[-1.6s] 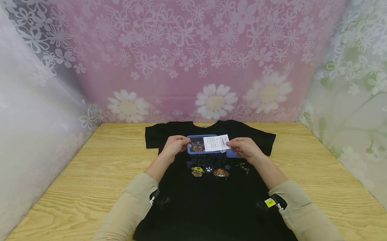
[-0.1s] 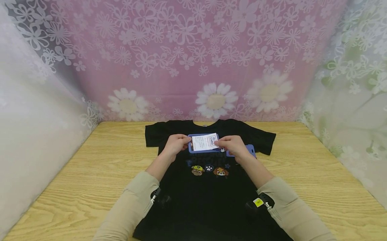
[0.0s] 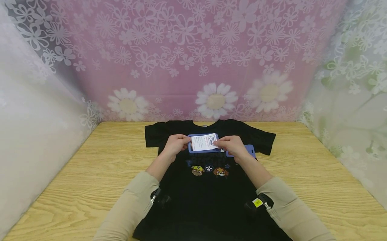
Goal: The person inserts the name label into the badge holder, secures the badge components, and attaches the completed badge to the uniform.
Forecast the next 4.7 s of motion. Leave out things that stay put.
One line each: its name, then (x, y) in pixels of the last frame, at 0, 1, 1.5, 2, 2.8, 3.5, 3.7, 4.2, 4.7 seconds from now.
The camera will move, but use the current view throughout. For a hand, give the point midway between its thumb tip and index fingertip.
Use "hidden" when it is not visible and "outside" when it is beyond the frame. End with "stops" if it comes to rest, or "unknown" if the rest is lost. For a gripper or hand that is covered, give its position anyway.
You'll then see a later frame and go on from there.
right hand: (219, 144) (218, 144) (219, 144) (223, 142) (242, 144) (252, 143) (253, 143) (255, 145) (254, 147)

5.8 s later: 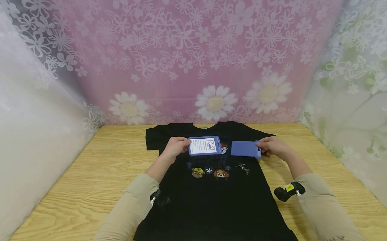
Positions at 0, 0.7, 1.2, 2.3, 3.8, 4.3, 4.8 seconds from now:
blue badge back cover: (246, 149) (247, 141) (233, 145) (229, 146) (223, 147) (222, 147) (219, 146)
right hand: (259, 145) (262, 139) (248, 141) (242, 142) (237, 142) (235, 141) (234, 142)

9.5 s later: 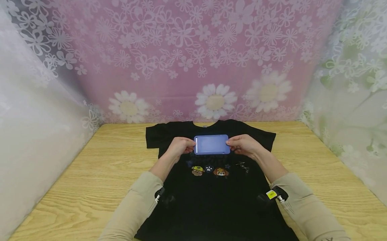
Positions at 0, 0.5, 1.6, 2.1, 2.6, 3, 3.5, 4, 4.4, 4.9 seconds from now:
metal badge clip with clear strap: (242, 165) (242, 165) (242, 165) (242, 165) (242, 165) (242, 165) (242, 165) (244, 167) (245, 163) (245, 158)
right hand: (230, 143) (229, 143) (228, 143) (231, 143) (239, 151) (244, 159) (244, 164) (245, 165) (246, 164) (246, 158)

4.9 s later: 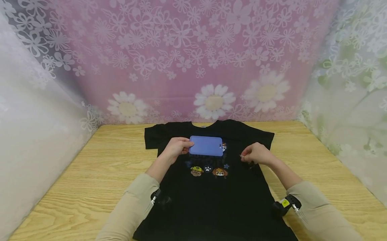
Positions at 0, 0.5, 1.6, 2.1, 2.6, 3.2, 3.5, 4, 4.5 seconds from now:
metal badge clip with clear strap: (244, 158) (241, 154) (235, 151) (230, 146) (228, 143) (228, 143) (227, 143) stops
right hand: (245, 158) (244, 151) (239, 148) (235, 144) (232, 142) (232, 141) (232, 141) (231, 141) (228, 142)

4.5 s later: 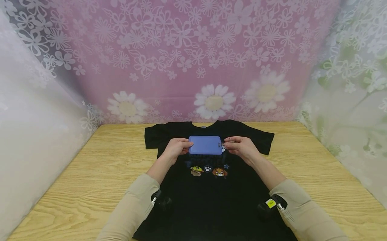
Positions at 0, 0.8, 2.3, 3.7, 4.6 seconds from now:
blue badge holder frame: (205, 145) (205, 146) (212, 159) (210, 158) (209, 157)
blue badge back cover: (205, 145) (205, 146) (212, 159) (210, 158) (209, 157)
metal badge clip with clear strap: (225, 143) (228, 139) (217, 134) (213, 135) (214, 135)
left hand: (197, 143) (197, 145) (211, 144) (218, 144) (218, 143)
right hand: (228, 142) (229, 137) (219, 133) stops

